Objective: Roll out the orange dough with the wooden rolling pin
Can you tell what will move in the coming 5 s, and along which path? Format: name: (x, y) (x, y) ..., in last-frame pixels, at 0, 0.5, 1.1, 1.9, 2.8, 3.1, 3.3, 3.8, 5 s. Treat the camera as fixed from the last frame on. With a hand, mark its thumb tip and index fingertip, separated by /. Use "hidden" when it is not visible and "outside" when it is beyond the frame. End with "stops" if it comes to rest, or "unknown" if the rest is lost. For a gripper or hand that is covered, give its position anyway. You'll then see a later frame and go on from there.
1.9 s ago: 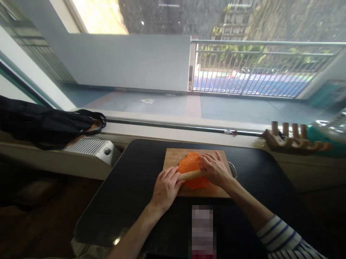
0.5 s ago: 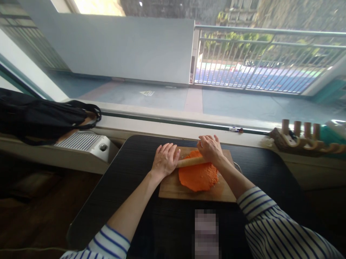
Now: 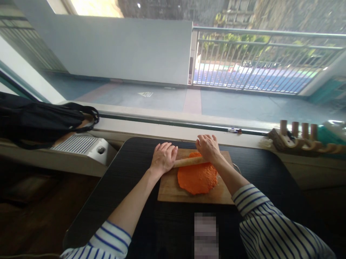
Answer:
wooden rolling pin: (188, 161) (192, 169) (193, 180) (194, 191) (200, 173) (199, 170) (200, 170) (199, 171) (202, 190)
left hand: (177, 149)/(176, 150) (182, 166)/(181, 159) (188, 192)/(185, 173) (186, 211)/(186, 191) (187, 180)/(191, 175) (188, 177)/(191, 174) (192, 177)/(192, 173) (193, 171)/(188, 159) (195, 206)/(195, 187)
right hand: (199, 140)/(198, 141) (201, 153)/(201, 148) (206, 171)/(203, 162) (209, 192)/(206, 178) (217, 178)/(212, 172) (216, 174)/(211, 169) (214, 171)/(210, 166) (209, 163)/(207, 156) (219, 200)/(217, 182)

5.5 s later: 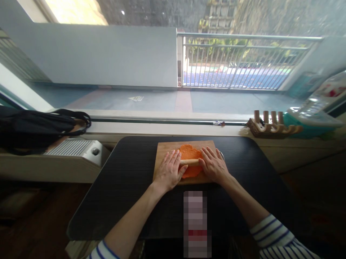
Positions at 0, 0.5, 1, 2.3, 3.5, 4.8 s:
wooden rolling pin: (190, 162) (190, 156) (190, 152) (188, 145) (189, 156) (187, 172)
left hand: (187, 166)/(182, 154) (186, 153)/(181, 145) (185, 144)/(180, 138) (182, 128)/(179, 135) (182, 150)/(178, 143) (175, 176)/(179, 169)
right hand: (200, 159)/(199, 150) (198, 148)/(198, 142) (198, 141)/(197, 137) (198, 130)/(198, 132) (198, 148)/(198, 141) (199, 175)/(196, 168)

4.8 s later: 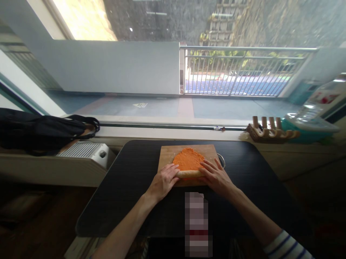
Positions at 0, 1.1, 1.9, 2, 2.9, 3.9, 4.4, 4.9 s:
wooden rolling pin: (189, 173) (188, 174) (188, 166) (189, 166) (189, 167) (189, 164) (189, 162) (188, 158)
left hand: (178, 178)/(181, 171) (176, 179)/(180, 172) (178, 169)/(181, 164) (179, 170)/(181, 164) (182, 170)/(181, 160) (182, 166)/(179, 156) (183, 163)/(178, 153) (182, 153)/(178, 147)
right hand: (201, 177)/(198, 170) (200, 177)/(197, 170) (199, 168)/(196, 161) (199, 168)/(195, 161) (199, 167)/(196, 158) (197, 166)/(198, 155) (197, 163)/(198, 152) (195, 153)/(196, 148)

